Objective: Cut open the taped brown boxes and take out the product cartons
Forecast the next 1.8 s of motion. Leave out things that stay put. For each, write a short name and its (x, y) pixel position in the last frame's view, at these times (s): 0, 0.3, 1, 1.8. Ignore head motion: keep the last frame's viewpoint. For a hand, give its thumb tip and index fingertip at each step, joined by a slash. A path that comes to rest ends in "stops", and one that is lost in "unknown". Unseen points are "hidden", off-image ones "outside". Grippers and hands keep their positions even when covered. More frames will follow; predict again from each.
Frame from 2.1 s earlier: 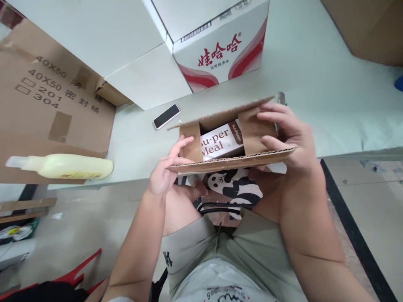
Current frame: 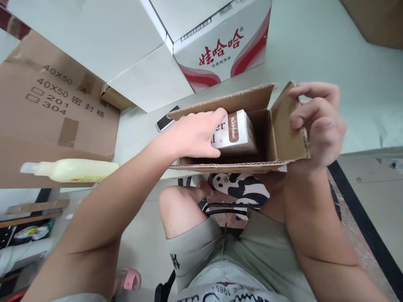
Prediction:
brown cardboard box with green print: (242, 138) (246, 137) (226, 140) (206, 157)
white Super Meal carton: (227, 134) (230, 117) (214, 52) (226, 87)
left hand: (214, 151)/(223, 128) (213, 140)/(219, 106) (184, 104)/(160, 56) (182, 106)/(164, 100)
right hand: (315, 120)/(282, 135) (309, 115)/(283, 125) (247, 145)/(257, 131) (336, 116)/(289, 99)

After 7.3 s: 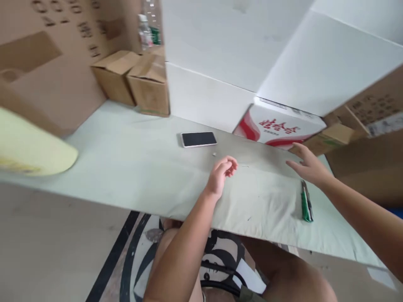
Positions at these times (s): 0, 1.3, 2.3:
long taped brown cardboard box: (151, 84) (141, 87) (218, 181)
left hand: (231, 164)/(235, 167) (161, 147)/(168, 155) (196, 167)/(205, 155)
right hand: (283, 158)/(287, 143) (142, 98)/(142, 87) unknown

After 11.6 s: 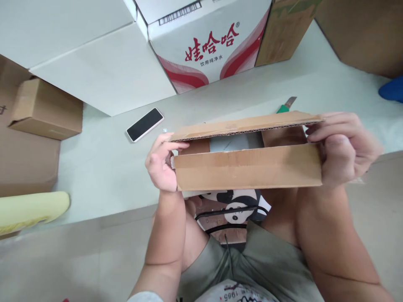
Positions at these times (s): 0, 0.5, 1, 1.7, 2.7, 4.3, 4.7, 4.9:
long taped brown cardboard box: (246, 155) (249, 149) (248, 165) (247, 182) (254, 155) (210, 189) (215, 190) (205, 192)
pale blue product carton: (236, 142) (236, 142) (236, 142) (236, 142) (236, 142) (236, 142) (235, 175) (231, 170)
left hand: (146, 149)/(186, 149) (144, 154)/(180, 165) (132, 148)/(170, 166) (208, 176)/(217, 174) (160, 179)/(154, 166) (175, 175)/(178, 177) (176, 176)/(176, 176) (169, 175)/(174, 176)
right hand: (326, 136)/(304, 146) (397, 128)/(304, 165) outside/(331, 199) (259, 196)/(252, 191) (389, 167)/(296, 163) (218, 177)/(208, 178) (204, 194)/(195, 166) (208, 191)/(195, 163)

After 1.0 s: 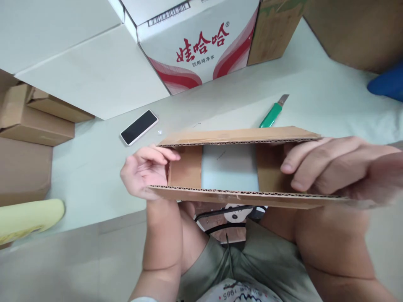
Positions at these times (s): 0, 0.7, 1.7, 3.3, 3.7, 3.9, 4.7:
long taped brown cardboard box: (239, 166) (241, 182) (246, 155) (202, 192) (207, 192) (197, 195) (195, 198)
pale blue product carton: (229, 168) (229, 168) (229, 168) (229, 168) (220, 184) (216, 178) (213, 183)
left hand: (122, 153)/(163, 169) (202, 178)/(211, 175) (152, 183)/(147, 170) (168, 178)/(171, 181) (169, 179)/(169, 179) (162, 179)/(167, 179) (166, 176)/(168, 180)
right hand: outside/(322, 196) (252, 196)/(246, 191) (374, 163)/(289, 161) (212, 178)/(202, 180) (199, 196)/(190, 168) (203, 193)/(190, 165) (203, 187)/(191, 181)

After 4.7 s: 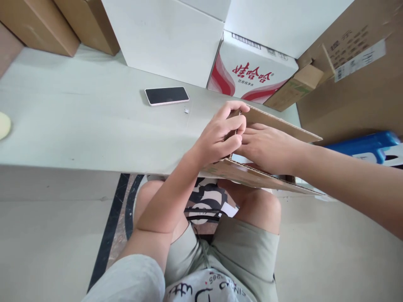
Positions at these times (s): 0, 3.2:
long taped brown cardboard box: (259, 155) (240, 150)
left hand: (236, 137)/(234, 140) (224, 117)/(221, 142)

